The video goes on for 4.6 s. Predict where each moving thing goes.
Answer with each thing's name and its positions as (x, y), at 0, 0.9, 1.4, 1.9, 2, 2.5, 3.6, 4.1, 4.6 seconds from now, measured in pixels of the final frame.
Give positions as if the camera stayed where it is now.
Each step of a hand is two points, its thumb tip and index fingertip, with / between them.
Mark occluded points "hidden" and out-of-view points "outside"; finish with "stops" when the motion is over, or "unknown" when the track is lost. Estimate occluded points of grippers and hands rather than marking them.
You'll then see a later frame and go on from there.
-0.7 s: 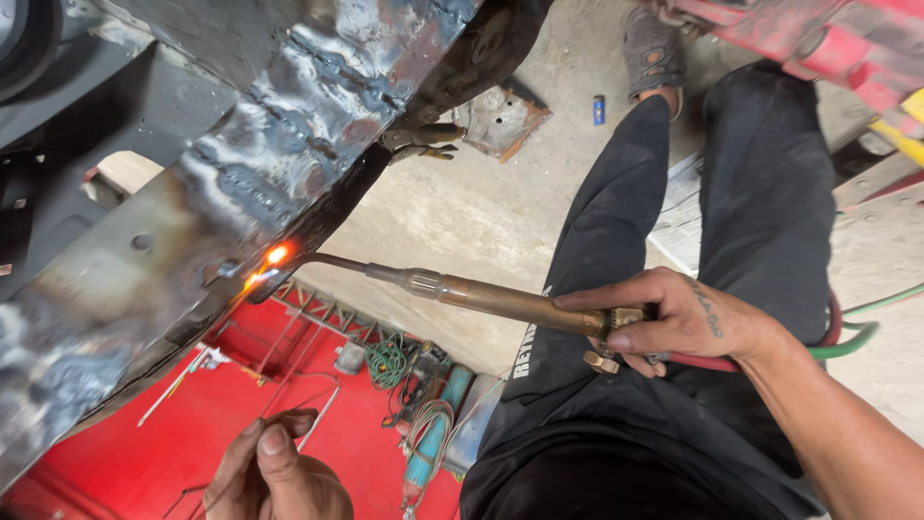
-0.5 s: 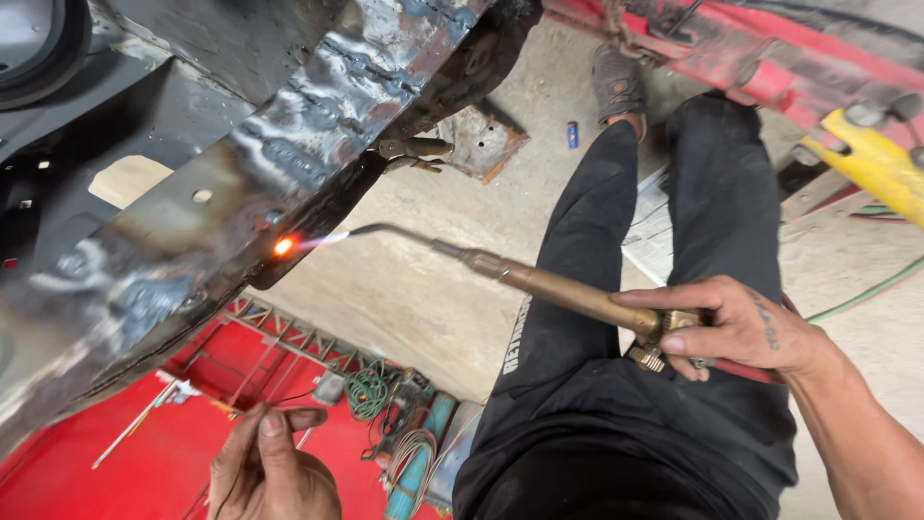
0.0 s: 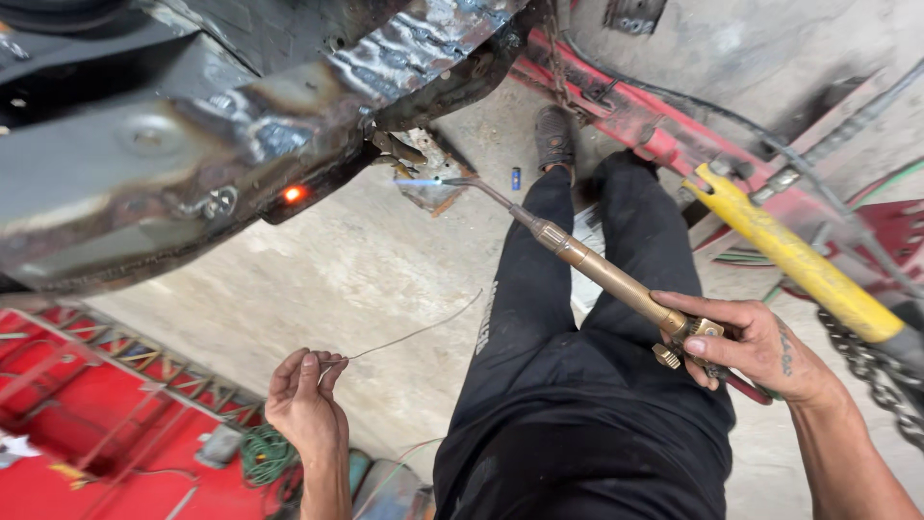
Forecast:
brass welding torch: (577, 256) (485, 305) (456, 260) (442, 220) (442, 214) (439, 212) (434, 219) stops
thin filler wire: (361, 354) (345, 309) (435, 284) (456, 258) (450, 256) (442, 246) stops
left hand: (307, 358)/(308, 352) (344, 308)/(347, 302) (432, 283)/(438, 282) (461, 265)/(464, 263) (454, 261)/(458, 259) (442, 245)/(447, 243) (441, 230)/(448, 227) stops
right hand: (689, 345)/(661, 300) (565, 426)/(555, 360) (543, 360)/(527, 302) (523, 290)/(502, 243) (522, 286)/(500, 241) (524, 282)/(501, 237) (513, 286)/(490, 241) stops

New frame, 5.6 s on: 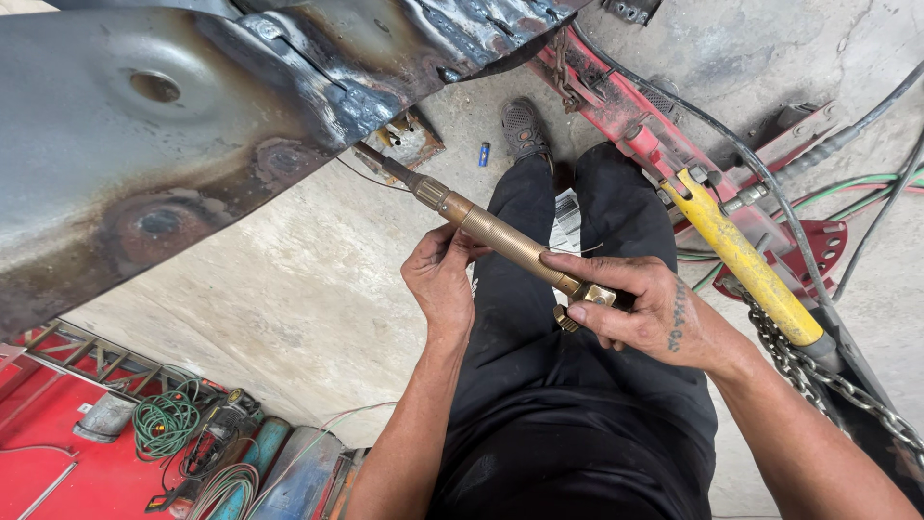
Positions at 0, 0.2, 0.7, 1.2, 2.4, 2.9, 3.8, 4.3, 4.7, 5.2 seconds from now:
brass welding torch: (481, 225) (479, 227) (481, 227) (483, 223) (484, 218) (487, 214) (486, 207) stops
thin filler wire: (461, 233) (459, 234) (461, 234) (465, 232) (472, 217) (473, 210) (474, 199) stops
left hand: (463, 227)/(470, 221) (461, 227)/(467, 222) (462, 227)/(470, 223) (467, 225)/(473, 221) (475, 221)/(478, 218) (480, 213)/(480, 206) (477, 203)/(476, 193) stops
right hand: (574, 314)/(544, 260) (574, 315)/(544, 263) (575, 316)/(547, 262) (579, 312)/(549, 258) (578, 305)/(549, 252) (583, 300)/(552, 248) (584, 294)/(554, 240) stops

